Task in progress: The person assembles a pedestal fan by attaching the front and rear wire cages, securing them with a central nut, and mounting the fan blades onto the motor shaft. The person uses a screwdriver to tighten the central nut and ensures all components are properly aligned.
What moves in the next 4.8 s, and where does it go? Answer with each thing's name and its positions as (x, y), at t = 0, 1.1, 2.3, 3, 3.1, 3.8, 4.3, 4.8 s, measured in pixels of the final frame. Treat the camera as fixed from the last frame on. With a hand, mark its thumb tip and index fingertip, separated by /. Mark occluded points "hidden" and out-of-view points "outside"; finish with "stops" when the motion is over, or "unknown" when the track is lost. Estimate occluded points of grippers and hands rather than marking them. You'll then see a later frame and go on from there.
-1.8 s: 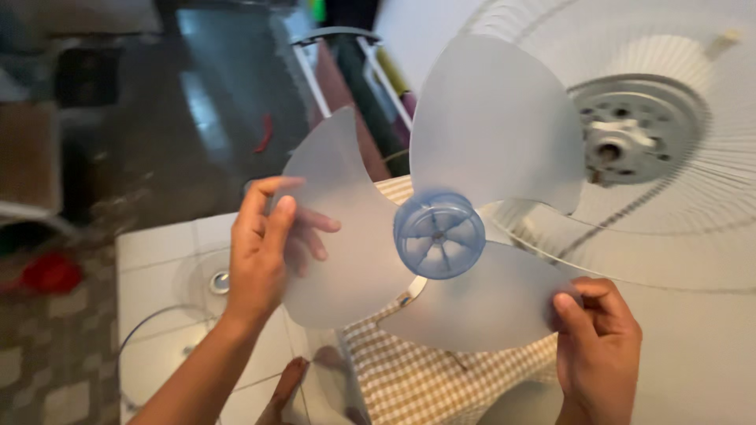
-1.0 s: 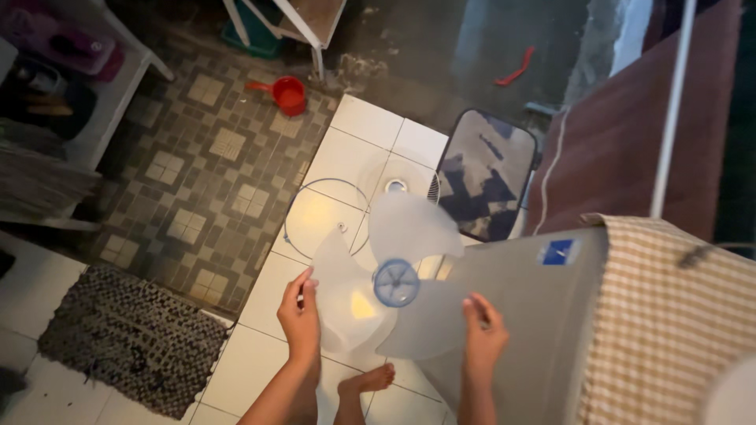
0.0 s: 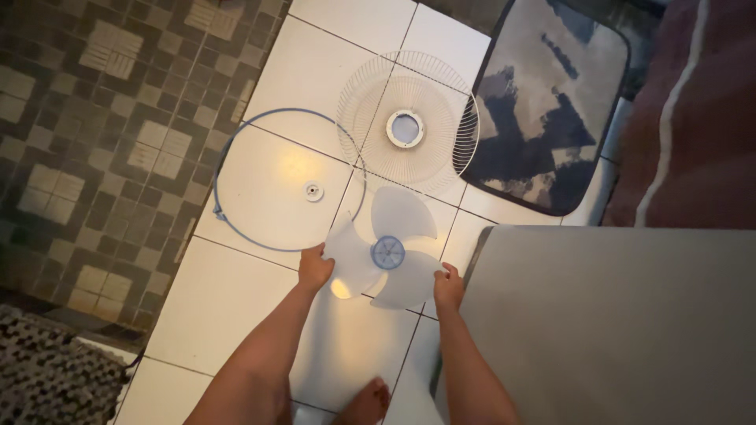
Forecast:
translucent fan blade with blue hub: (387, 253) outside hidden hidden hidden hidden hidden hidden
left hand: (332, 259)/(324, 241) outside unknown
right hand: (433, 261)/(442, 251) outside unknown

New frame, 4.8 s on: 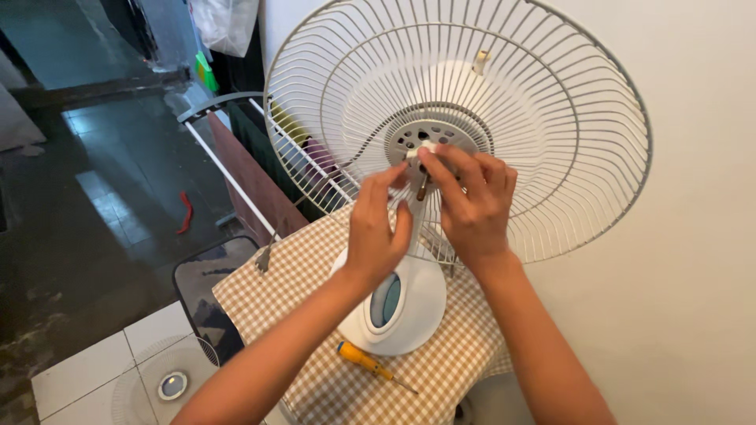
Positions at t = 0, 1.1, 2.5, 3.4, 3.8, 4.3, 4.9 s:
white star-shaped lock nut: (422, 159) (433, 156) (447, 154) (440, 162) (447, 159) (446, 162) (457, 163)
left hand: (401, 202)/(405, 164) (403, 177)/(424, 133) (416, 181)/(434, 139) (408, 180)/(421, 159) (419, 184)/(426, 156) (421, 197)/(424, 160) (431, 195)/(440, 147)
right hand: (447, 179)/(427, 151) (444, 168)/(441, 138) (421, 180)/(468, 163) (422, 173)/(455, 147) (431, 180)/(473, 159) (436, 198)/(474, 174) (449, 194)/(481, 171)

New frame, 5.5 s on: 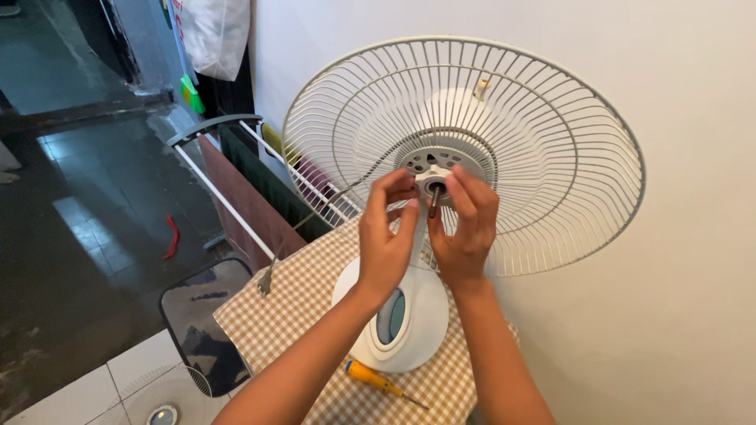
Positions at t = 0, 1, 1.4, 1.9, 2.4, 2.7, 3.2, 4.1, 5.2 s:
white star-shaped lock nut: (435, 182) (434, 177) (429, 181) (433, 185) (431, 185) (431, 181) (435, 186) (422, 200) outside
left hand: (414, 203)/(404, 175) (420, 220)/(427, 206) (404, 213)/(412, 179) (401, 201)/(413, 199) (406, 195)/(410, 182) (395, 193)/(399, 180) (399, 190)/(410, 176) (415, 208)/(415, 192) outside
right hand: (434, 201)/(450, 177) (441, 208)/(460, 177) (422, 199)/(418, 169) (453, 207)/(465, 180) (446, 214)/(459, 184) (463, 210)/(471, 174) (456, 216)/(438, 201) (432, 214)/(443, 203) outside

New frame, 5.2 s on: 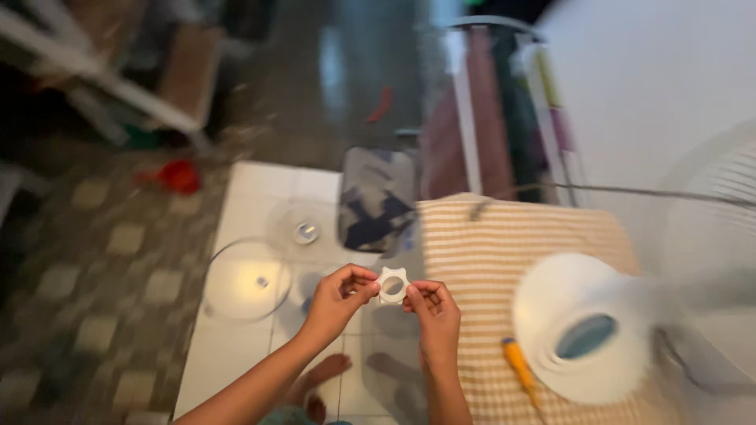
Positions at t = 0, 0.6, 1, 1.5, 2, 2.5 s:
white star-shaped lock nut: (392, 284) (259, 348) (253, 310) (260, 298) (251, 295) hidden
left hand: (377, 286)/(376, 279) (242, 351)/(246, 348) (246, 314)/(248, 310) (264, 303)/(262, 296) (237, 306)/(248, 300) (195, 297)/(231, 287)
right hand: (412, 288)/(413, 284) (272, 343)/(271, 343) (250, 297)/(248, 299) (245, 292)/(251, 285) (265, 287)/(260, 286) (323, 297)/(305, 282)

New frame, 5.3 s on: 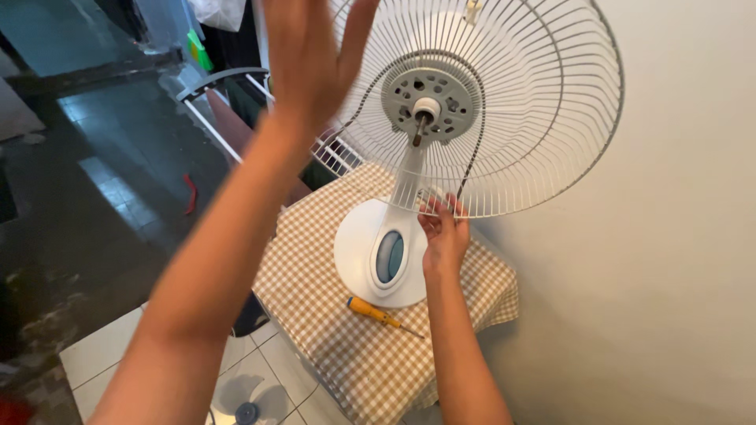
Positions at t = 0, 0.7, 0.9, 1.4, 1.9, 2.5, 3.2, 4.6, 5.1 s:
rear wire cage with perforated hub: (429, 106) (421, 108) (418, 113) (440, 116) (450, 117) (455, 120) (456, 137) (444, 120) (417, 100)
left hand: (348, 41)/(317, 11) (404, 141)/(388, 139) (366, 168)/(323, 159) (370, 184)/(371, 171) (369, 182)/(378, 174) (380, 192)/(383, 177) (381, 192)/(386, 177) (371, 190)/(363, 170) (398, 143)/(392, 143)
right hand: (442, 206)/(449, 195) (430, 204)/(430, 192) (425, 208)/(424, 200) (426, 150)/(442, 147) (430, 144)/(444, 157) (430, 150)/(443, 164) (596, 162)/(617, 161) (430, 220)/(425, 214) (406, 214)/(408, 209)

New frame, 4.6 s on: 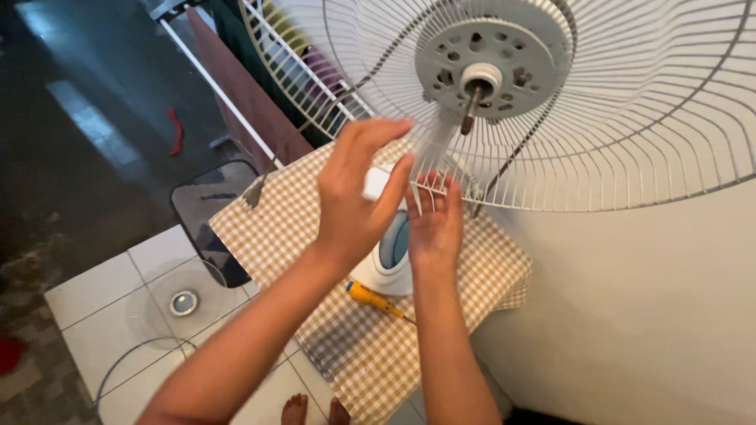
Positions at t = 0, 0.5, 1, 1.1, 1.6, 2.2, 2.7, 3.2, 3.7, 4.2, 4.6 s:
rear wire cage with perforated hub: (486, 68) (454, 40) (468, 45) (466, 48) (470, 61) (462, 84) (359, 107) outside outside outside outside
left hand: (400, 159)/(393, 133) (434, 97)/(426, 97) (444, 98)/(423, 105) (442, 99)/(421, 106) (446, 110)/(419, 117) (203, 71)/(69, 26) (119, 131)/(97, 93) outside outside outside outside
right hand: (455, 190)/(448, 182) (427, 180)/(429, 175) (428, 188)/(432, 183) (428, 183)/(431, 180) (421, 185)/(422, 180) (434, 192)/(436, 184) (554, 239)/(565, 178) (295, 258)/(296, 203) (121, 337)/(120, 323) outside/(136, 419) outside

